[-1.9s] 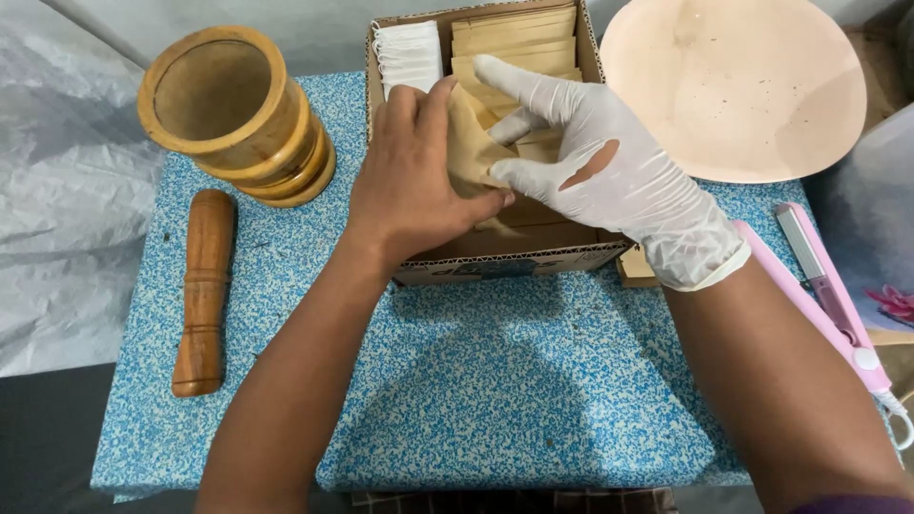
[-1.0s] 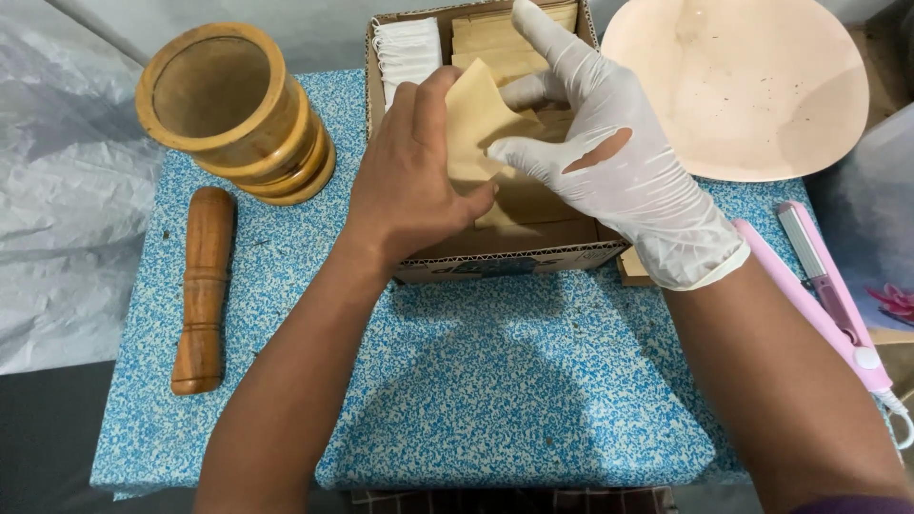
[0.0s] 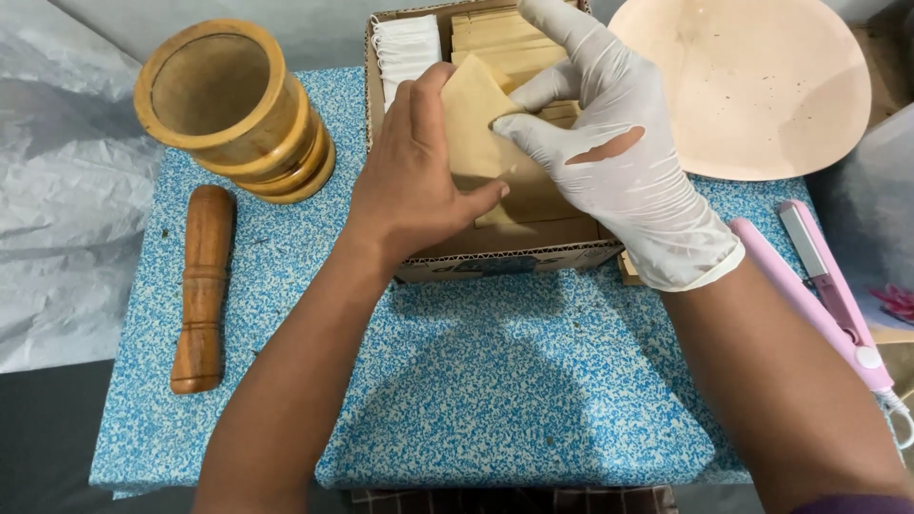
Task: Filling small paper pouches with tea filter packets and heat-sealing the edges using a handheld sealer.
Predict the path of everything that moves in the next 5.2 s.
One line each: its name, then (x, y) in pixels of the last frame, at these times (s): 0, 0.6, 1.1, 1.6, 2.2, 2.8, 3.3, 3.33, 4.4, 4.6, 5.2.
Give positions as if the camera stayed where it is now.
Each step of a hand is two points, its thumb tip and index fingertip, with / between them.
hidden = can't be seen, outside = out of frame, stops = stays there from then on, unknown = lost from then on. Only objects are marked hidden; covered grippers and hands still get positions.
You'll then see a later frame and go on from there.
brown paper pouch: (483, 128) (467, 134) (486, 147) (504, 176) (508, 169) (505, 161) (504, 162) (505, 162) (504, 164) (504, 164) (512, 163)
left hand: (506, 186)/(451, 72) (491, 169)/(454, 85) (494, 168)/(458, 86) (486, 199)/(474, 129) (488, 212)/(460, 160) (484, 196)/(451, 153) (485, 194)/(449, 142) (486, 194)/(449, 142) (493, 184)/(449, 125) (483, 146)/(439, 111) (744, 264)/(766, 177)
right hand: (502, 124)/outside (497, 141)/(494, 32) (524, 117)/(509, 27) (518, 143)/(490, 77) (540, 164)/(534, 119) (537, 165)/(527, 96) (523, 164)/(528, 74) (523, 165)/(527, 75) (520, 176)/(514, 90) (513, 183)/(516, 89) (790, 219)/(851, 155)

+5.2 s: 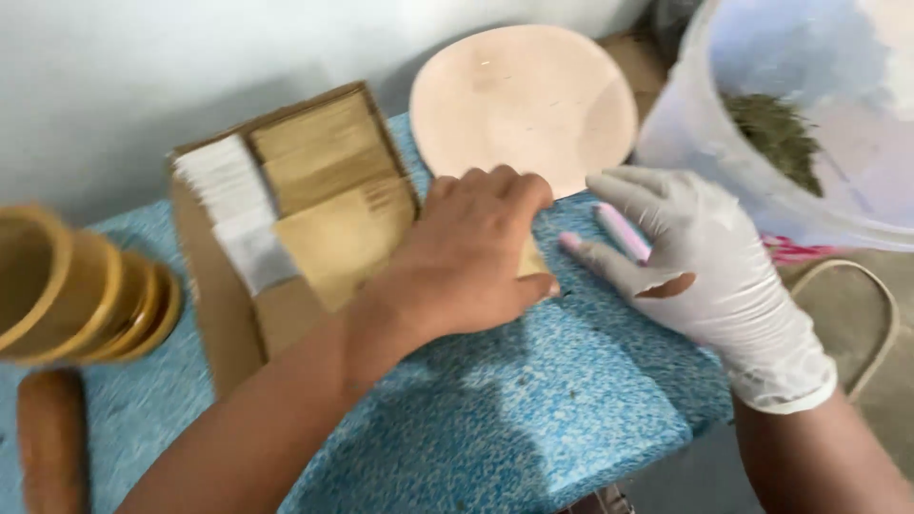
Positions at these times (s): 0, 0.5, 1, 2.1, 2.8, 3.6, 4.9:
brown paper pouch: (343, 246) (343, 246) (343, 246) (343, 246) (343, 246) (309, 247) (315, 243)
pink handheld heat sealer: (628, 238) (638, 261) (655, 264) (320, 179) (362, 169) (349, 176) (324, 188)
left hand: (554, 288)/(543, 211) (614, 312)/(620, 264) (601, 260)/(613, 247) (291, 262)/(244, 212) (307, 241)/(286, 233) (259, 218)/(244, 219) (288, 229)/(272, 237)
right hand: (567, 245)/(590, 181) (616, 297)/(636, 242) (633, 295)/(658, 227) (349, 197)/(309, 160) (378, 192)/(353, 144) (372, 196)/(343, 153) (331, 202)/(319, 167)

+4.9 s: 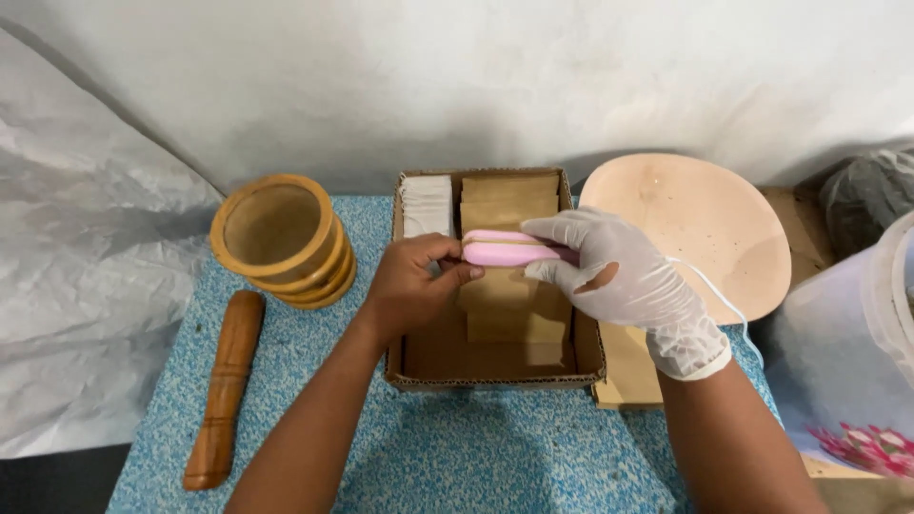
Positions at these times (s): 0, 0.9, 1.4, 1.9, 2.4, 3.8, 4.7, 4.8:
brown paper pouch: (500, 286) (497, 288) (498, 287) (500, 290) (497, 285) (498, 304) stops
left hand: (483, 267)/(467, 268) (482, 268)/(470, 270) (481, 271)/(465, 276) (481, 266)/(469, 272) (481, 269)/(465, 272) (494, 273)/(488, 244) stops
right hand: (527, 260)/(524, 229) (523, 270)/(521, 231) (523, 265)/(522, 229) (518, 270)/(517, 233) (519, 263)/(516, 231) (522, 282)/(535, 202) (502, 300)/(521, 213) (503, 300)/(523, 207)

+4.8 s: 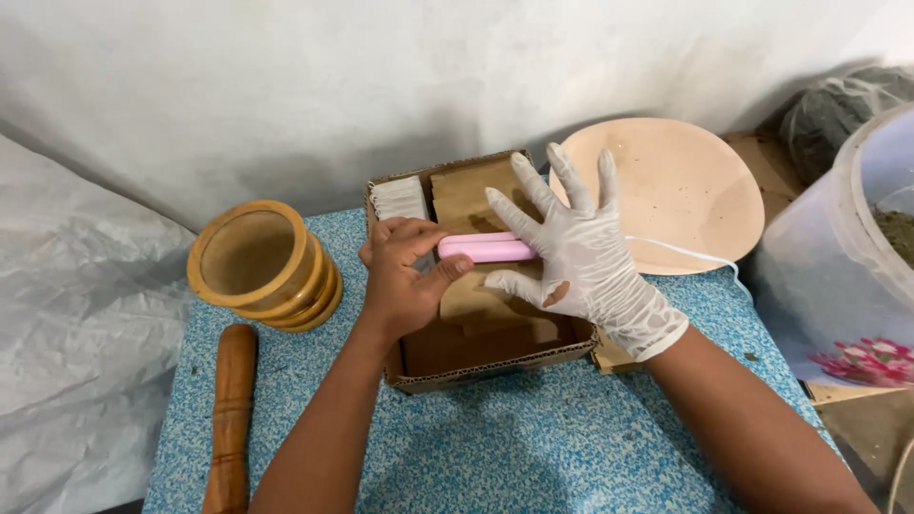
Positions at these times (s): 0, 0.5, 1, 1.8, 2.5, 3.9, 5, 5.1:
left hand: (469, 263)/(458, 238) (473, 268)/(464, 244) (470, 263)/(462, 235) (472, 265)/(461, 239) (490, 289)/(462, 216) (475, 271)/(458, 230) (470, 256)/(461, 244) (469, 258)/(460, 243)
right hand: (485, 285)/(489, 191) (492, 275)/(495, 199) (493, 269)/(505, 206) (492, 269)/(531, 225) (497, 265)/(537, 233) (497, 265)/(537, 229) (490, 270)/(497, 204) (490, 272)/(496, 205)

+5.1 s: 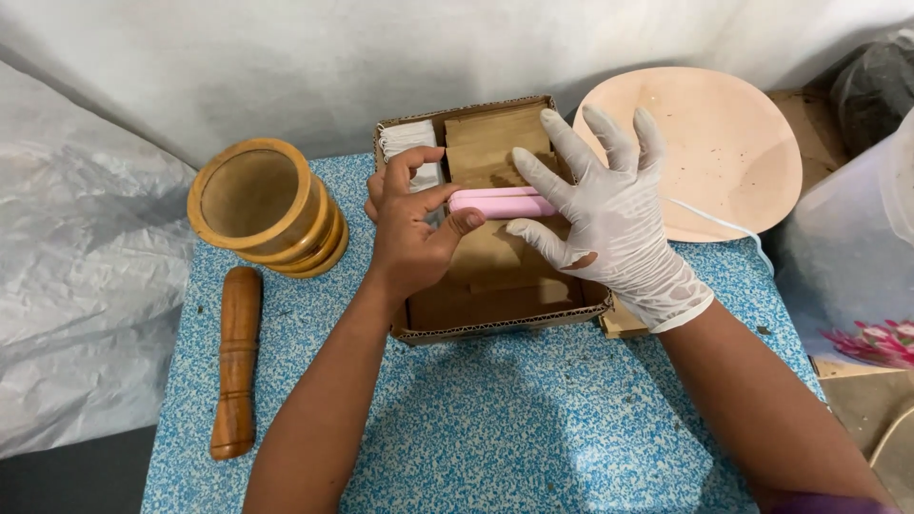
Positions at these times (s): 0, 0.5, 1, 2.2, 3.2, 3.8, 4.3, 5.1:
right hand: (506, 227)/(517, 154) (503, 222)/(516, 171) stops

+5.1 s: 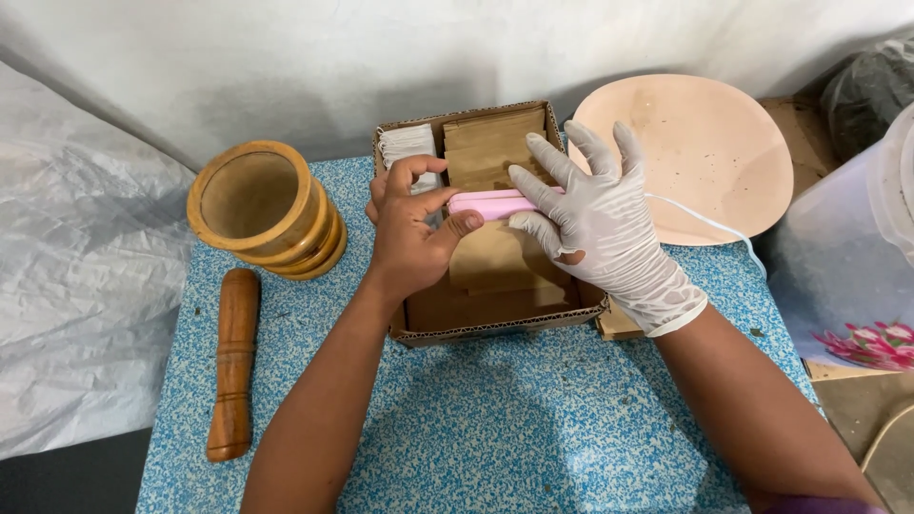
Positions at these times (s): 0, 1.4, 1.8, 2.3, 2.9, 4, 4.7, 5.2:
left hand: (483, 216)/(474, 201) (483, 208)/(474, 196) (482, 197)/(469, 185) (486, 211)/(466, 197) (477, 206)/(469, 186) stops
right hand: (513, 215)/(516, 173) (513, 212)/(515, 172) (512, 200)/(517, 167) (514, 204)/(519, 178) (515, 205)/(511, 165) (515, 202)/(505, 158) (511, 206)/(503, 170) (514, 205)/(504, 166)

